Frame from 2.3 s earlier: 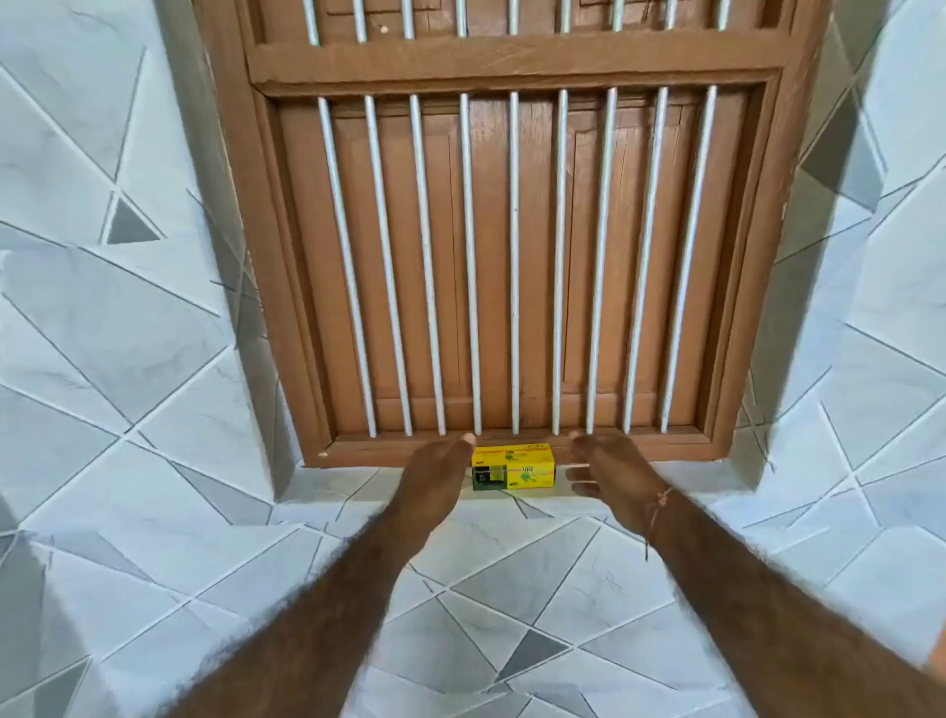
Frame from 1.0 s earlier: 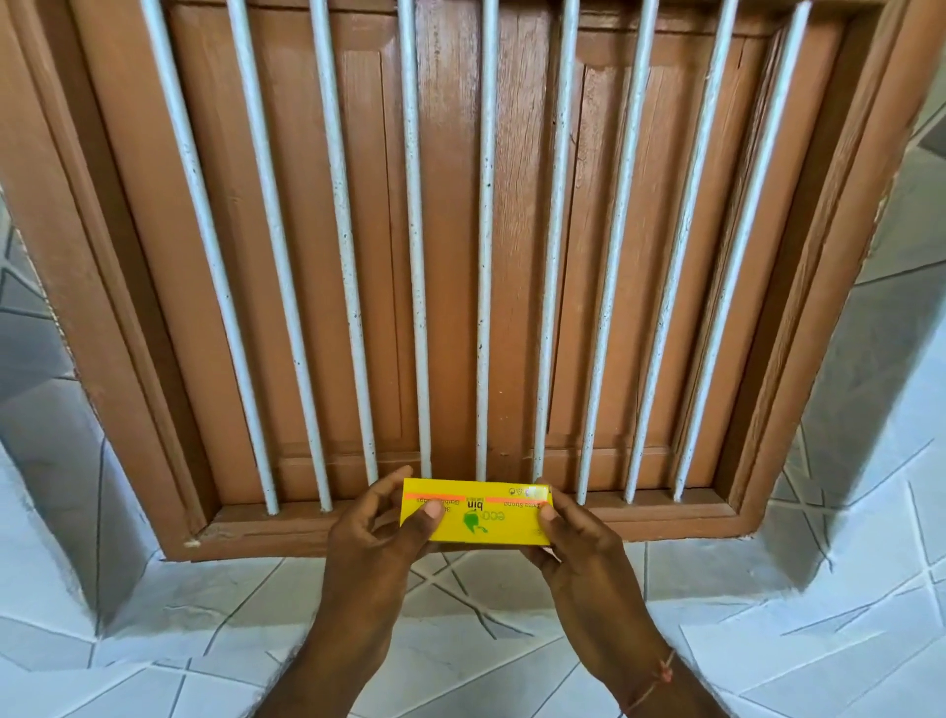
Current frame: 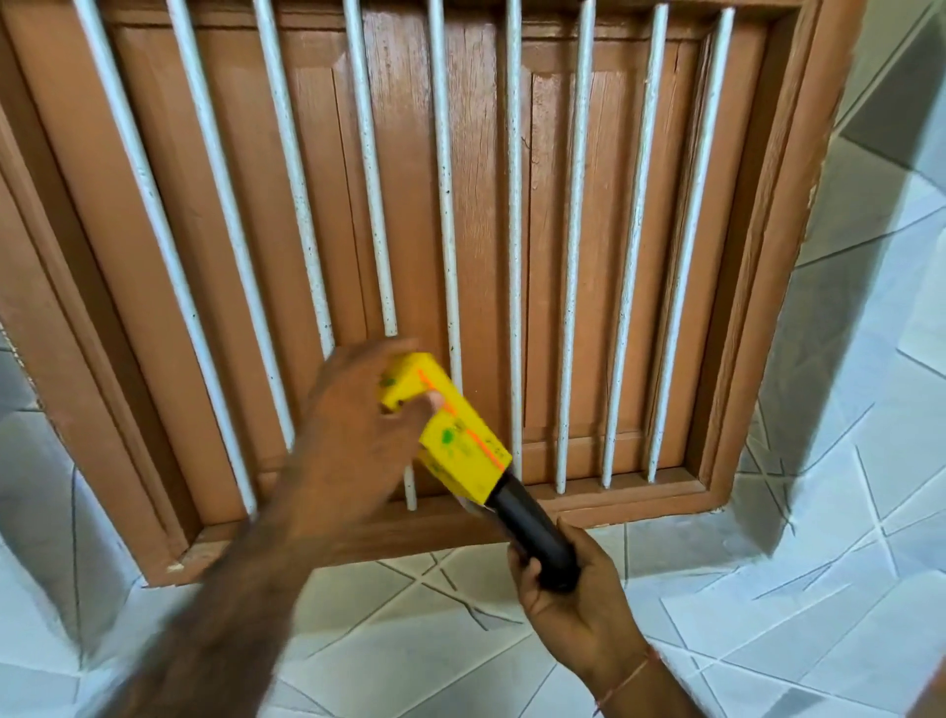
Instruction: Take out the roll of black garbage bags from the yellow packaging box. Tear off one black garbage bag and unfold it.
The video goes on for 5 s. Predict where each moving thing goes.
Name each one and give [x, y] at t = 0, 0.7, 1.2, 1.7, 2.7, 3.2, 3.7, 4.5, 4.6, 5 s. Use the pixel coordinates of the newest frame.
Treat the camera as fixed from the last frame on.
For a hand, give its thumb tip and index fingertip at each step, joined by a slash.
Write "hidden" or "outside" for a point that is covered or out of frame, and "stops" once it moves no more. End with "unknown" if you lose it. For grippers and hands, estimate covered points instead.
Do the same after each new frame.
yellow packaging box: [448, 432] [379, 566] stops
roll of black garbage bags: [531, 529] [527, 541] [487, 563] [457, 542] [428, 576] [357, 605] [366, 609] [317, 628] [313, 626] [306, 625]
single black garbage bag: hidden hidden hidden hidden [488, 547] [495, 518] [498, 650] [508, 577] [509, 569] [518, 568]
left hand: [431, 388]/[423, 339] [362, 557]/[329, 539] [494, 575]/[461, 503] [457, 515]/[462, 517] [442, 543]/[450, 535] [350, 531]/[391, 533] [404, 575]/[420, 517] [311, 550]/[369, 570] [311, 556]/[360, 573] [301, 557]/[343, 569]
right hand: [547, 521]/[522, 520] [549, 527]/[545, 509] [501, 550]/[504, 511] [455, 547]/[474, 518] [474, 525]/[469, 516] [554, 454]/[547, 444] [500, 495]/[502, 457] [489, 503]/[510, 530] [505, 500]/[525, 525] [561, 504]/[580, 524]

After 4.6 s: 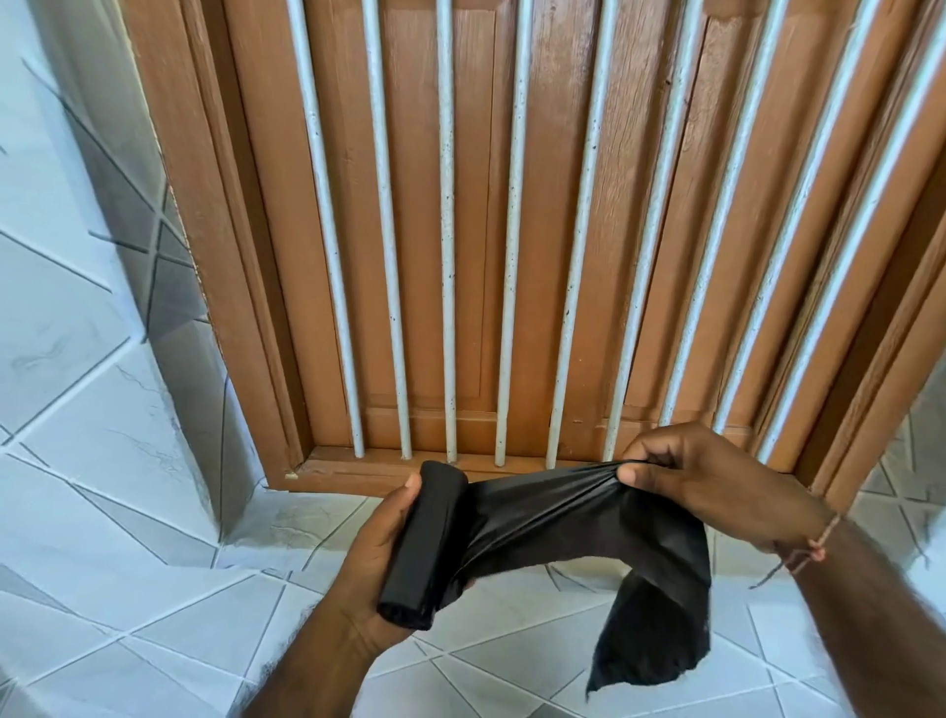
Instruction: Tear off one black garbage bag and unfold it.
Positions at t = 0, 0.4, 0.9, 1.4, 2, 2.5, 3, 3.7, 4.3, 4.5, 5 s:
roll of black garbage bags: [423, 545] [417, 543] [414, 537] [461, 545] [464, 545] [458, 517] [423, 509] [455, 514] [446, 521] [451, 521] [510, 496]
single black garbage bag: [613, 533] [621, 535] [626, 555] [548, 580] [562, 587] [574, 571] [620, 623] [615, 639] [588, 628] [577, 636] [546, 645]
left hand: [425, 484]/[466, 509] [416, 484]/[452, 502] [451, 517]/[451, 484] [502, 521]/[496, 478] [504, 474]/[499, 472] [471, 446]/[469, 458] [429, 442]/[440, 445] [463, 451]/[448, 452] [447, 468]/[425, 462] [452, 468]/[431, 456] [495, 447]/[474, 447]
right hand: [614, 468]/[632, 495] [671, 482]/[690, 506] [694, 496]/[700, 513] [534, 484]/[552, 506] [527, 474]/[546, 513] [570, 454]/[568, 493] [623, 533]/[594, 551] [569, 566]/[585, 563] [551, 559]/[556, 542] [558, 571]/[537, 540] [510, 589]/[526, 502]

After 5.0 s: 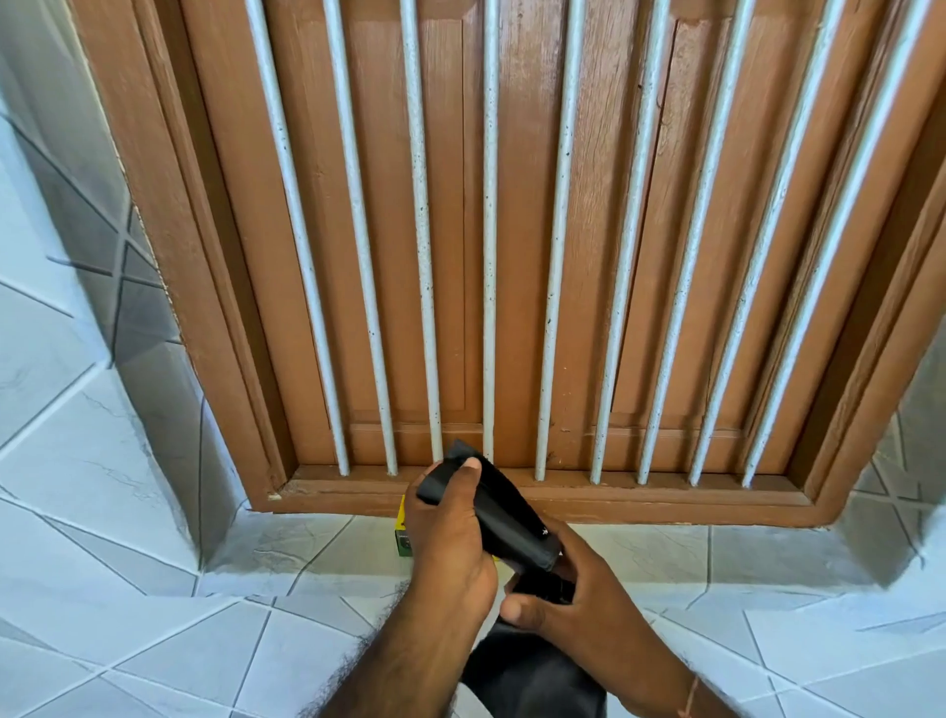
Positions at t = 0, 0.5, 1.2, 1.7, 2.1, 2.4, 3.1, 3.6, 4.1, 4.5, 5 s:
yellow packaging box: [405, 527] [405, 527] [474, 536] [480, 533] [458, 533] [482, 538] [508, 514] [518, 525] [513, 529] [523, 520] [525, 525]
roll of black garbage bags: [495, 512] [564, 524] [601, 509] [578, 501] [592, 532] [580, 531] [524, 500] [528, 504] hidden hidden hidden
single black garbage bag: [534, 671] [576, 647] [621, 635] [611, 627] [677, 644] [670, 637] [594, 602] [572, 612] [578, 601] [580, 627] [579, 634]
left hand: [479, 462]/[459, 462] [498, 475]/[481, 466] [507, 557]/[529, 499] [516, 556]/[504, 463] [509, 553]/[511, 463] [534, 566]/[539, 474] [540, 547]/[528, 461] [558, 552]/[543, 479] [559, 541]/[530, 481] [567, 538]/[539, 447] [564, 532]/[552, 459]
right hand: [495, 613]/[511, 518] [570, 546]/[570, 514] [610, 525]/[613, 495] [585, 519]/[591, 483] [603, 545]/[595, 506] [589, 537]/[579, 496] [548, 512]/[549, 467] [541, 508]/[555, 492] [569, 479]/[562, 476] [542, 496]/[543, 506] [536, 499]/[535, 499]

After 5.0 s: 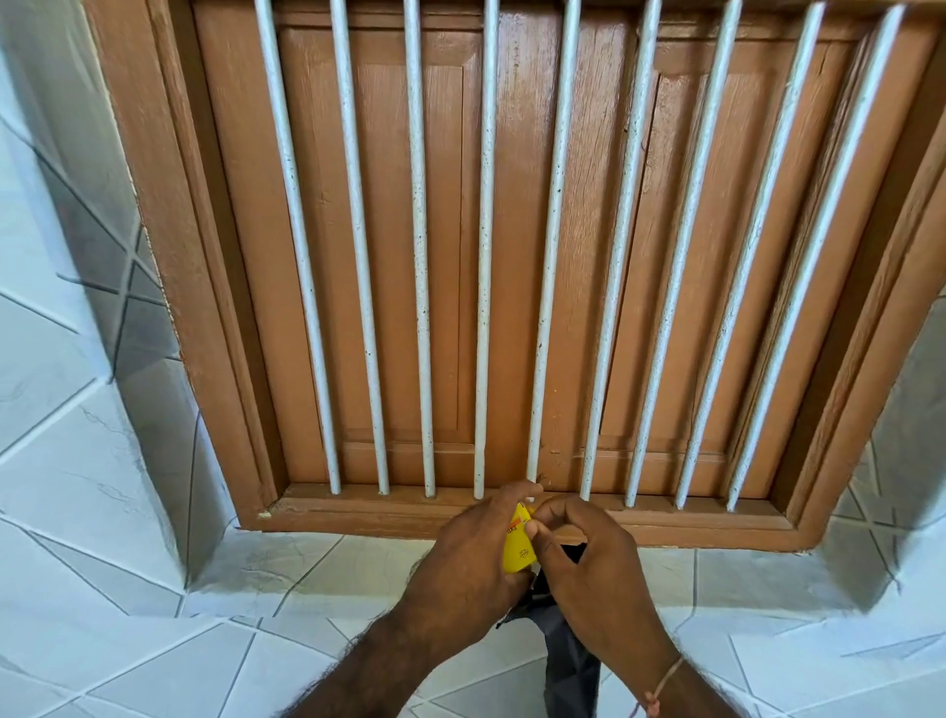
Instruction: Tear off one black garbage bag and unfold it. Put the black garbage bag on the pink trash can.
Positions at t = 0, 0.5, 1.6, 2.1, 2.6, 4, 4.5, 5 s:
yellow packaging box: [514, 545] [511, 551] [475, 548] stops
single black garbage bag: [566, 654] [559, 662] [534, 696] outside outside hidden hidden hidden
left hand: [553, 553]/[541, 480] [533, 572]/[527, 524] [474, 588]/[477, 565] outside/[500, 695] outside unknown
right hand: [526, 520]/[525, 519] [521, 566]/[507, 527] [584, 535]/[588, 516] outside outside unknown

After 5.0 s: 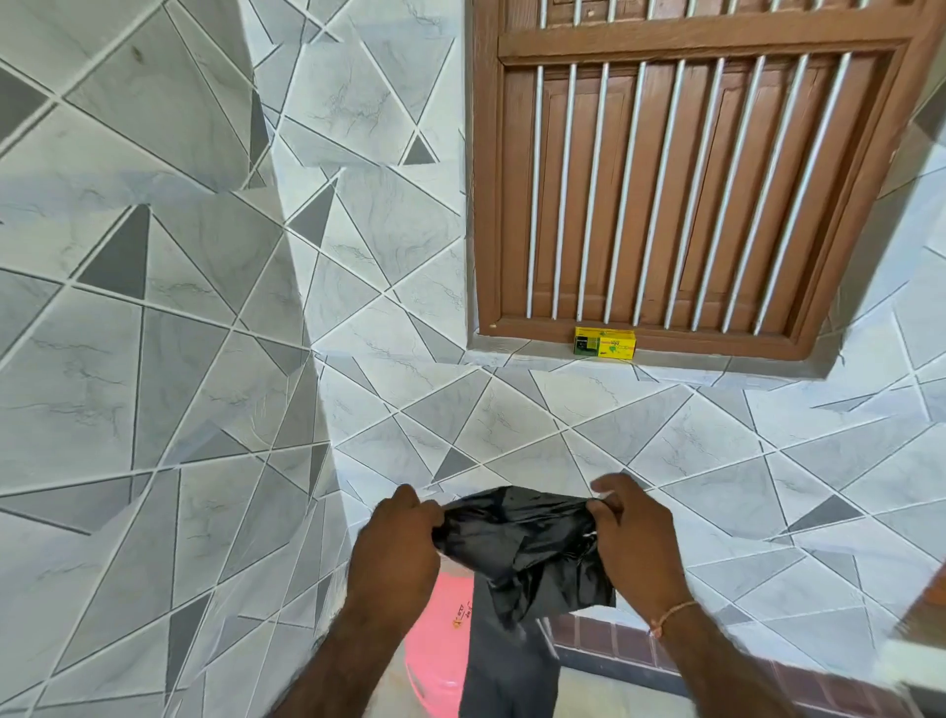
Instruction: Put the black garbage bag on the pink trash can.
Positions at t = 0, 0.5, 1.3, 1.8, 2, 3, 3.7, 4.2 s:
single black garbage bag: [520, 563] [493, 561] [495, 538] [514, 560] [492, 526] [479, 555] stops
left hand: [416, 535]/[438, 530] [398, 526]/[419, 521] [428, 509]/[497, 465] [382, 532]/[389, 517] [338, 550]/[342, 538] [402, 482]/[423, 449] [339, 521]/[343, 507] [361, 529]/[353, 495]
right hand: [595, 502]/[585, 496] [593, 509]/[569, 497] [494, 480]/[489, 437] [548, 483]/[535, 484] [599, 472]/[576, 453] [570, 555]/[572, 535] [644, 487]/[630, 468] [625, 538]/[618, 529]

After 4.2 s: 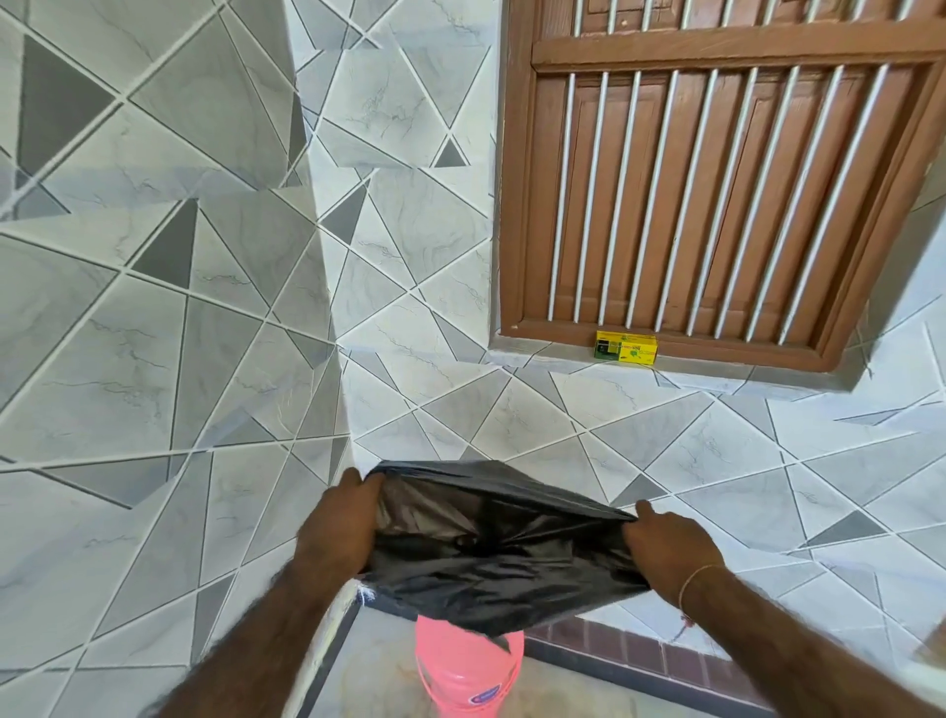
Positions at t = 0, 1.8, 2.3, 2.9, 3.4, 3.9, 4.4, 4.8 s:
single black garbage bag: [500, 545] [528, 600] [556, 507] [560, 646] [459, 564] [387, 526] [397, 536] [383, 550]
left hand: [387, 514]/[380, 482] [407, 578]/[401, 548] [429, 495]/[419, 464] [439, 642]/[421, 614] [359, 536]/[345, 504] [283, 535]/[283, 492] [300, 564]/[300, 523] [283, 575]/[286, 534]
right hand: [645, 537]/[637, 528] [656, 602]/[646, 565] [697, 504]/[688, 486] [678, 624]/[661, 605] [556, 546]/[550, 530] [480, 553]/[480, 535] [487, 516]/[487, 502] [474, 530]/[464, 523]

